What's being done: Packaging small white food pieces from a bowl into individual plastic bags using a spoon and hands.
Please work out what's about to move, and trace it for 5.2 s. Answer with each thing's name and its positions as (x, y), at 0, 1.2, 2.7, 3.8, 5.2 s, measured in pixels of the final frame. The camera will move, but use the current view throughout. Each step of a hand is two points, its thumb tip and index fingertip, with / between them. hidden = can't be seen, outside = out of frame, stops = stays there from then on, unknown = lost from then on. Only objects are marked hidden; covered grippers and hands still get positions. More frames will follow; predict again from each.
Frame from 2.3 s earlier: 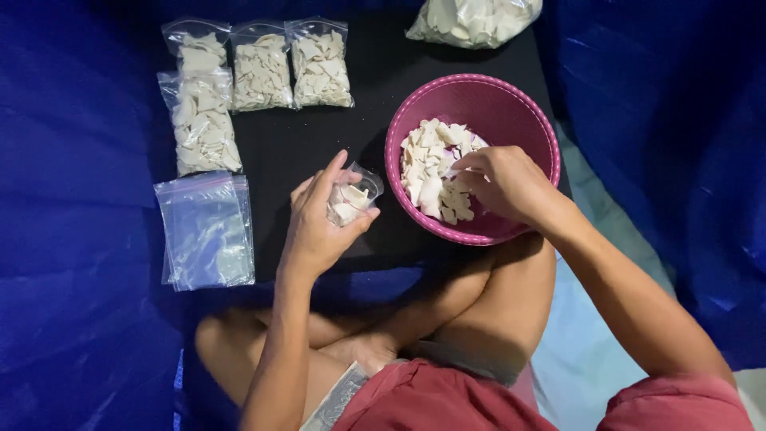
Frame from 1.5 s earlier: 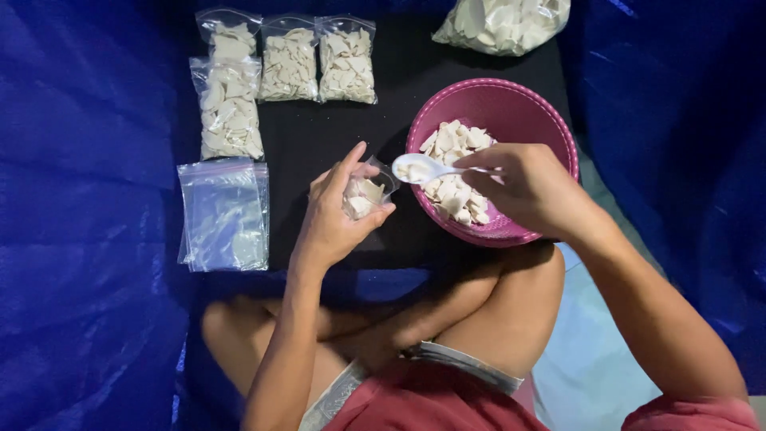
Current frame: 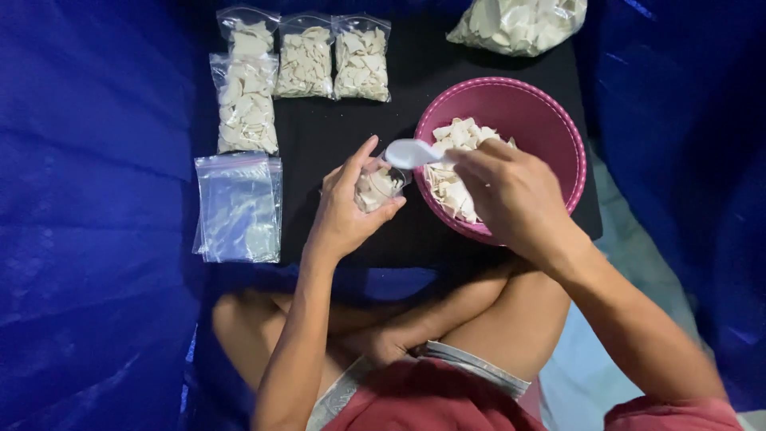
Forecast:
clear zip bag of white food pieces: (377, 186) (313, 170) (285, 183) (300, 186) (299, 224)
white plastic spoon: (429, 154) (475, 170) stops
left hand: (402, 204)/(375, 138) (337, 194)/(311, 174) (304, 208)/(284, 205) (315, 217)/(244, 168) (316, 232)/(283, 199)
right hand: (462, 172)/(447, 162) (356, 165)/(357, 113) (320, 218)/(318, 166) (343, 195)/(341, 160) (315, 243)/(305, 229)

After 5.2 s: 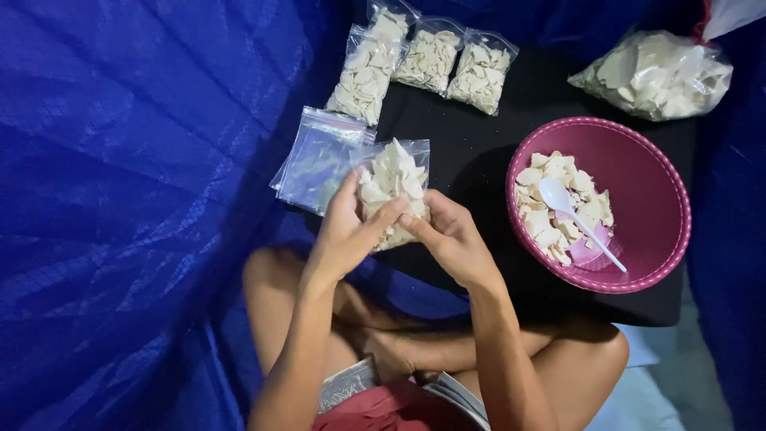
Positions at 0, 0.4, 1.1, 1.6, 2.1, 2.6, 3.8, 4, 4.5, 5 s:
clear zip bag of white food pieces: (394, 194) (399, 203) (399, 190) (387, 202) (403, 224) (402, 226) (405, 228) (407, 223) (399, 174) (407, 198)
left hand: (412, 204)/(388, 168) (408, 208)/(406, 193) (377, 191)/(358, 154) (370, 184)/(361, 181) (386, 211)/(387, 216) (401, 216)/(406, 214) (407, 218)/(412, 219) (403, 212)/(411, 211) (410, 219)/(395, 169) (369, 212)/(356, 195)
right hand: (399, 217)/(394, 203) (423, 196)/(455, 137) (456, 168)/(442, 187) (425, 184)/(413, 190) (433, 183)/(421, 190) (438, 187)/(437, 172) (427, 192)/(417, 169) (427, 194)/(428, 155) (394, 211)/(419, 144) (430, 179)/(425, 145)

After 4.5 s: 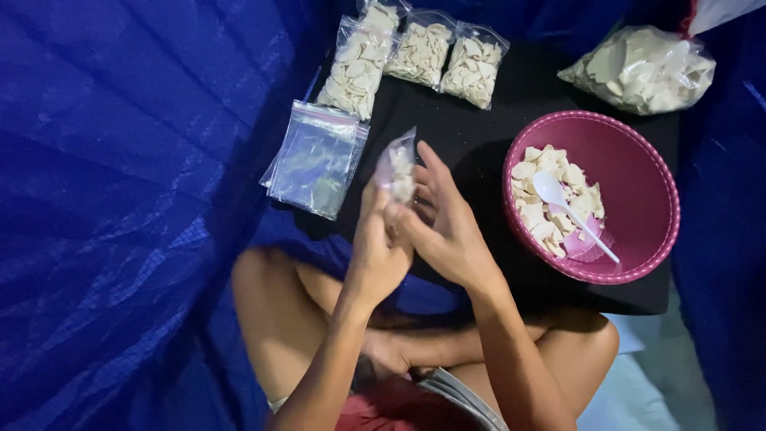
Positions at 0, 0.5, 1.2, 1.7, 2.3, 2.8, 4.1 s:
clear zip bag of white food pieces: (399, 172) (407, 197) (388, 213) (398, 231) (431, 212) (473, 194) (476, 212)
white plastic spoon: (564, 205) (564, 205) (564, 205) (564, 205) (564, 205) (568, 206) (569, 173)
left hand: (411, 218)/(394, 168) (368, 211)/(353, 194) (367, 209)/(348, 188) (365, 212)/(374, 202) (427, 213)/(426, 191) (476, 196)/(481, 174) (481, 229)/(482, 171)
right hand: (394, 211)/(419, 142) (431, 177)/(425, 142) (427, 186)/(418, 189) (421, 183)/(412, 186) (550, 168)/(542, 155) (569, 238)/(564, 226) (577, 191)/(563, 177)

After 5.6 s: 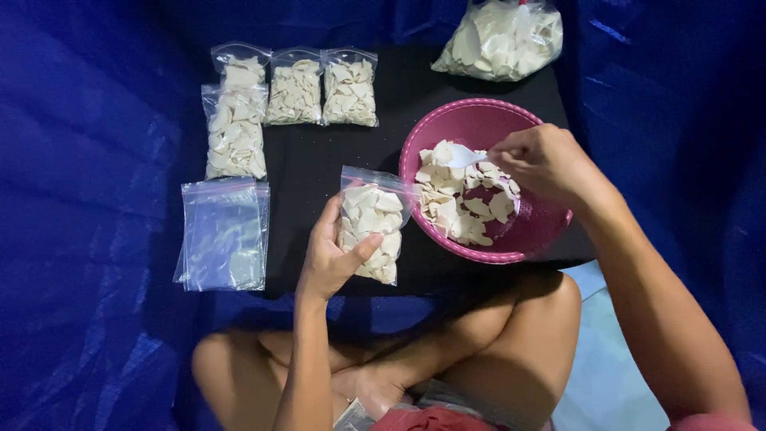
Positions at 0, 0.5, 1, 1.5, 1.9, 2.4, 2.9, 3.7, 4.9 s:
clear zip bag of white food pieces: (373, 225) (375, 226) (375, 222) (361, 218) (297, 199) (311, 222) (317, 228) (316, 217) (312, 241)
white plastic spoon: (472, 157) (428, 174) (481, 159) (477, 185) stops
left hand: (388, 241)/(367, 187) (389, 242)/(366, 192) (381, 243)/(364, 186) (375, 229)/(358, 195) (311, 220)/(284, 186) (298, 210)/(287, 197) (303, 214)/(298, 198) (275, 222)/(247, 190) (335, 278)/(299, 264)
right hand: (501, 164)/(491, 158) (459, 173)/(454, 165) (516, 155)/(512, 157) (391, 196)/(385, 154) (325, 250)/(317, 176) (334, 253)/(324, 227) (329, 253)/(326, 232) (332, 242)/(327, 219) (315, 227)/(304, 192)

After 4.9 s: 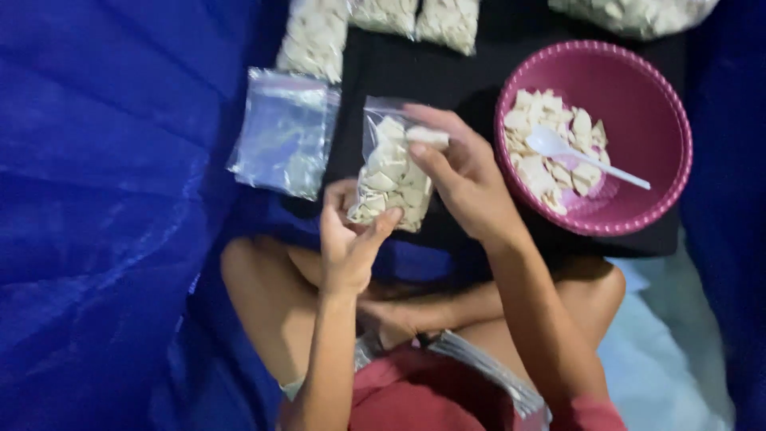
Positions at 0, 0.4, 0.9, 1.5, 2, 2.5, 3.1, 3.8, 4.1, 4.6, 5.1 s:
clear zip bag of white food pieces: (395, 168) (406, 160) (405, 145) (402, 141) (397, 156) (385, 157) (392, 148) (382, 151) (385, 151) stops
left hand: (408, 213)/(370, 189) (394, 199)/(392, 175) (395, 176)/(387, 171) (394, 167)/(364, 116) (363, 118)/(367, 111) (379, 155)/(369, 171) (351, 136)/(366, 122) (335, 126)/(359, 145) (358, 137)/(342, 107) (370, 144)/(360, 99) (379, 152)/(364, 101)
right hand: (407, 153)/(405, 110) (427, 155)/(421, 122) (411, 182)/(397, 156) (405, 162)/(400, 154) (399, 167)/(398, 163) (393, 175)/(393, 155) (397, 162)/(396, 150) (393, 167)/(391, 150) (395, 166)/(393, 149) stops

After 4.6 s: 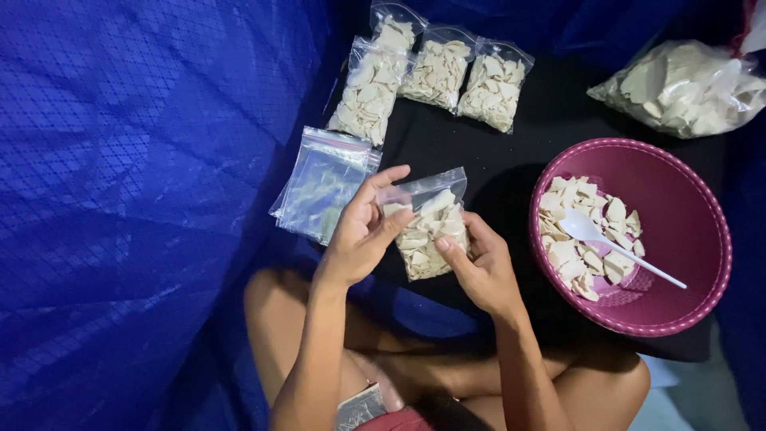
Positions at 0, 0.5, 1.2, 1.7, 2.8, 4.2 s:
clear zip bag of white food pieces: (427, 225) (426, 227) (429, 229) (419, 224) (434, 236) (434, 283)
left hand: (412, 216)/(407, 170) (419, 226)/(411, 175) (400, 216)/(382, 158) (434, 235)/(425, 220) (425, 269)/(414, 240) (432, 261)/(436, 268)
right hand: (435, 240)/(434, 220) (436, 239)/(435, 216) (439, 243)/(438, 219) (434, 249)/(439, 212) (448, 236)/(440, 215) (455, 251)/(444, 247)

